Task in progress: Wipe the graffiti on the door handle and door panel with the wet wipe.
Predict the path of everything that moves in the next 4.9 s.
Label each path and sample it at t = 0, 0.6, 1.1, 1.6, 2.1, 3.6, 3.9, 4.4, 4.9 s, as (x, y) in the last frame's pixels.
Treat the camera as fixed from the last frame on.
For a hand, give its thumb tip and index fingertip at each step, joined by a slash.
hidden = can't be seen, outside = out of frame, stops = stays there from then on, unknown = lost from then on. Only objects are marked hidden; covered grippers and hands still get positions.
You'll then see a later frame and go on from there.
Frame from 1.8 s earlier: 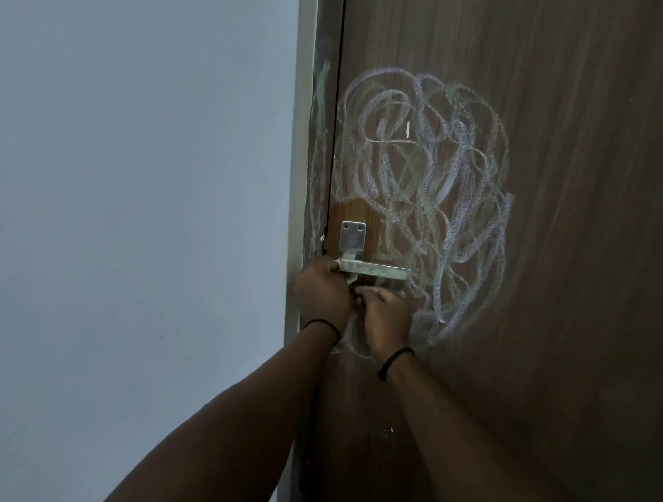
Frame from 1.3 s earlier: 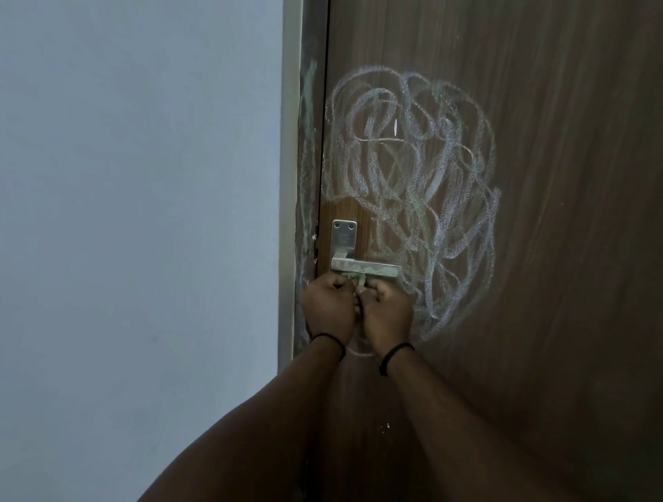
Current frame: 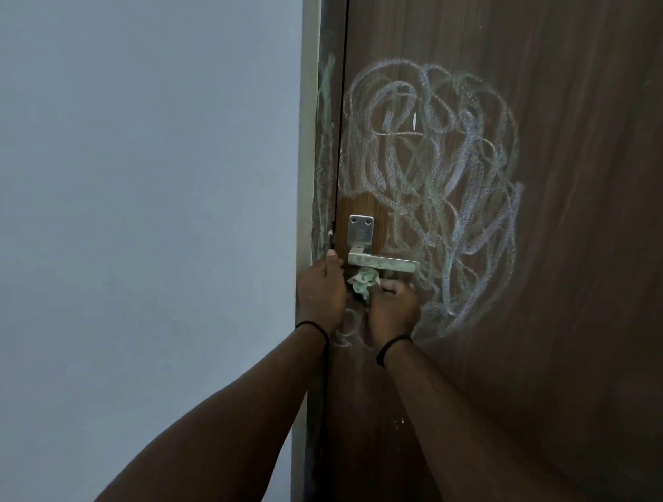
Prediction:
crumpled pale green wet wipe: (364, 282) (394, 275) (373, 272) (426, 285) (413, 251) (373, 263) (356, 263) (362, 250) (387, 254)
left hand: (330, 249)/(349, 265) (324, 249)/(345, 268) (333, 245)/(354, 270) (334, 243)/(353, 268) (347, 255)/(361, 249) (348, 268)/(352, 245) (344, 269)/(351, 249) (330, 265)/(334, 257) (326, 269)/(331, 250)
right hand: (376, 285)/(374, 285) (389, 282)/(392, 271) (366, 279)/(360, 265) (424, 301)/(426, 278) (422, 257)/(421, 246) (393, 262)/(383, 250) (375, 264)/(366, 251) (380, 249)/(375, 255) (411, 254)/(401, 259)

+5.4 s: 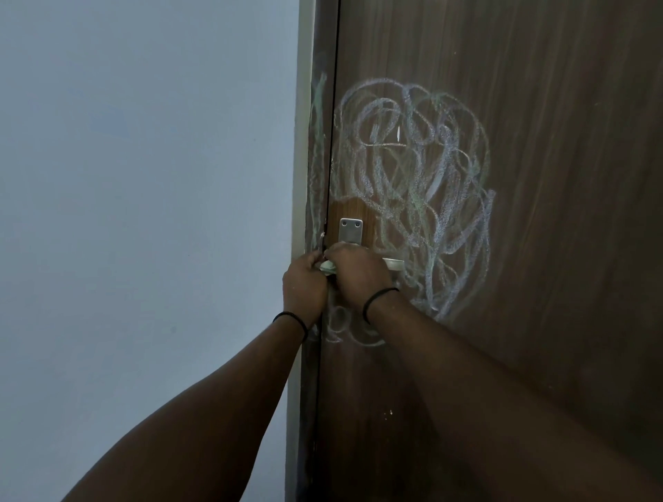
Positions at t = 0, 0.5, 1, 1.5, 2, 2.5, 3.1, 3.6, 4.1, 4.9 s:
crumpled pale green wet wipe: (328, 267) (386, 252) (381, 253) (361, 270) (344, 260) (340, 248) (341, 268) (371, 264) (337, 255) (393, 265)
left hand: (318, 265)/(330, 255) (324, 267)/(327, 249) (325, 269)/(329, 252) (334, 271)/(337, 257) (340, 272)/(342, 271) (334, 249)/(341, 247) (334, 270)/(342, 268) (362, 266)/(374, 276) (315, 249)/(331, 259) (335, 258)/(345, 253)
right hand: (338, 256)/(328, 253) (393, 260)/(394, 259) (386, 253)/(386, 263) (361, 277)/(353, 268) (341, 275)/(334, 278) (387, 257)/(376, 266) (384, 253)/(370, 251) (377, 275)/(370, 278) (346, 255)/(340, 252) (400, 276)/(387, 261)

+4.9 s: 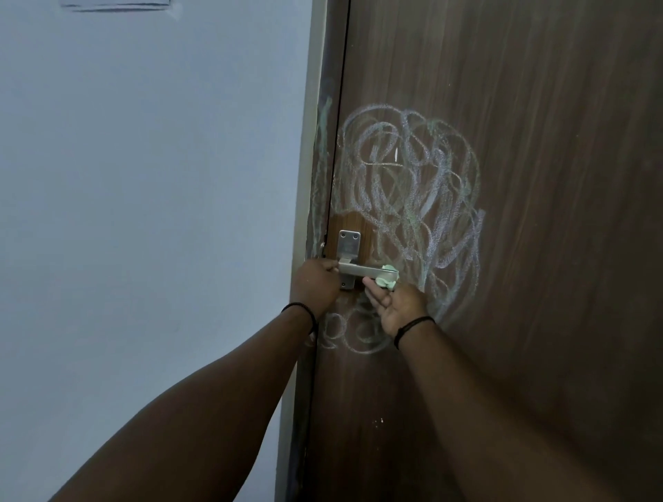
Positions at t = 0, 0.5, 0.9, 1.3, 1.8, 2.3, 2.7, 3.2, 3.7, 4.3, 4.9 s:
crumpled pale green wet wipe: (387, 276) (380, 282) (334, 266) (387, 285) (346, 245) (359, 251) (371, 233) (373, 236) (365, 236) (377, 218) (386, 232)
left hand: (333, 268)/(342, 263) (330, 281)/(344, 272) (329, 267)/(339, 266) (322, 272)/(331, 269) (329, 256)/(340, 252) (340, 251)/(344, 226) (348, 251)/(354, 232) (353, 254)/(353, 231) (354, 251)/(355, 232) stops
right hand: (393, 287)/(381, 272) (385, 284)/(380, 290) (346, 275)/(334, 259) (403, 291)/(389, 278) (361, 244)/(350, 236) (369, 255)/(365, 259) (386, 240)/(381, 243) (381, 242)/(382, 241) (374, 234)/(374, 239) (388, 218)/(382, 219) (397, 233)/(391, 234)

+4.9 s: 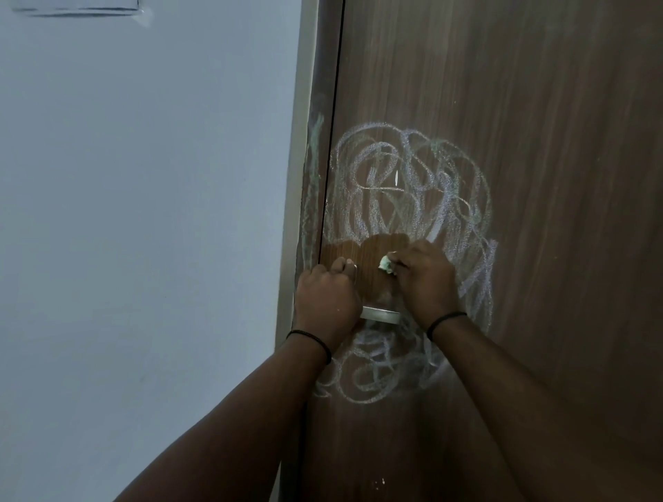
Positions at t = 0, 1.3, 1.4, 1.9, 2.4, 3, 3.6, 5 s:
crumpled pale green wet wipe: (386, 264) (382, 243) (372, 250) (378, 247) (349, 236) (361, 266) (374, 275) (358, 222)
left hand: (345, 283)/(348, 262) (348, 273)/(353, 260) (349, 271)/(354, 257) (348, 269)/(354, 256) (345, 270)/(351, 253) (335, 285)/(352, 258) (317, 291)/(324, 288) (341, 282)/(350, 250)
right hand: (399, 266)/(392, 266) (392, 244)/(386, 242) (380, 254)/(375, 250) (388, 251)/(384, 249) (362, 234)/(357, 239) (372, 260)/(364, 261) (381, 270)/(368, 270) (359, 240)/(359, 240)

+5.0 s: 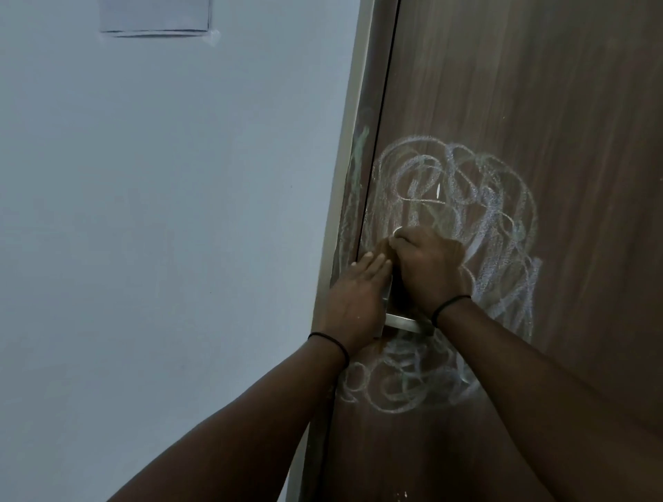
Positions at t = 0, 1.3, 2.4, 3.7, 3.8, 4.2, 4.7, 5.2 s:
crumpled pale green wet wipe: (397, 233) (388, 231) (412, 216) (424, 205) (422, 187) (400, 190) (384, 214) (384, 191)
left hand: (377, 290)/(388, 260) (384, 301)/(393, 267) (389, 290)/(394, 266) (392, 283)/(396, 267) (393, 282)/(397, 267) (391, 283)/(395, 270) (391, 283)/(394, 272) (386, 289)/(394, 266)
right hand: (397, 251)/(397, 250) (396, 235)/(390, 240) (419, 221)/(411, 223) (430, 220)/(426, 221) (432, 202)/(424, 204) (409, 205)/(401, 207) (390, 222)/(386, 223) (395, 198)/(385, 198)

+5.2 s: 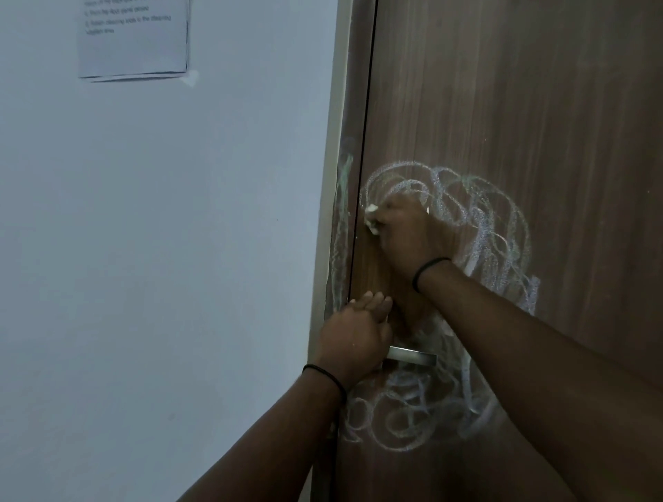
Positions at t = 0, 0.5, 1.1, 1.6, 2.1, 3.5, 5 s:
crumpled pale green wet wipe: (372, 217) (391, 218) (451, 197) (400, 204) (398, 196) (467, 165) (466, 198)
right hand: (384, 224)/(374, 224) (406, 250)/(393, 228) (436, 238)/(454, 199) (397, 243)/(404, 204) (399, 234)/(404, 197) (419, 199)/(467, 172) (428, 236)/(472, 202)

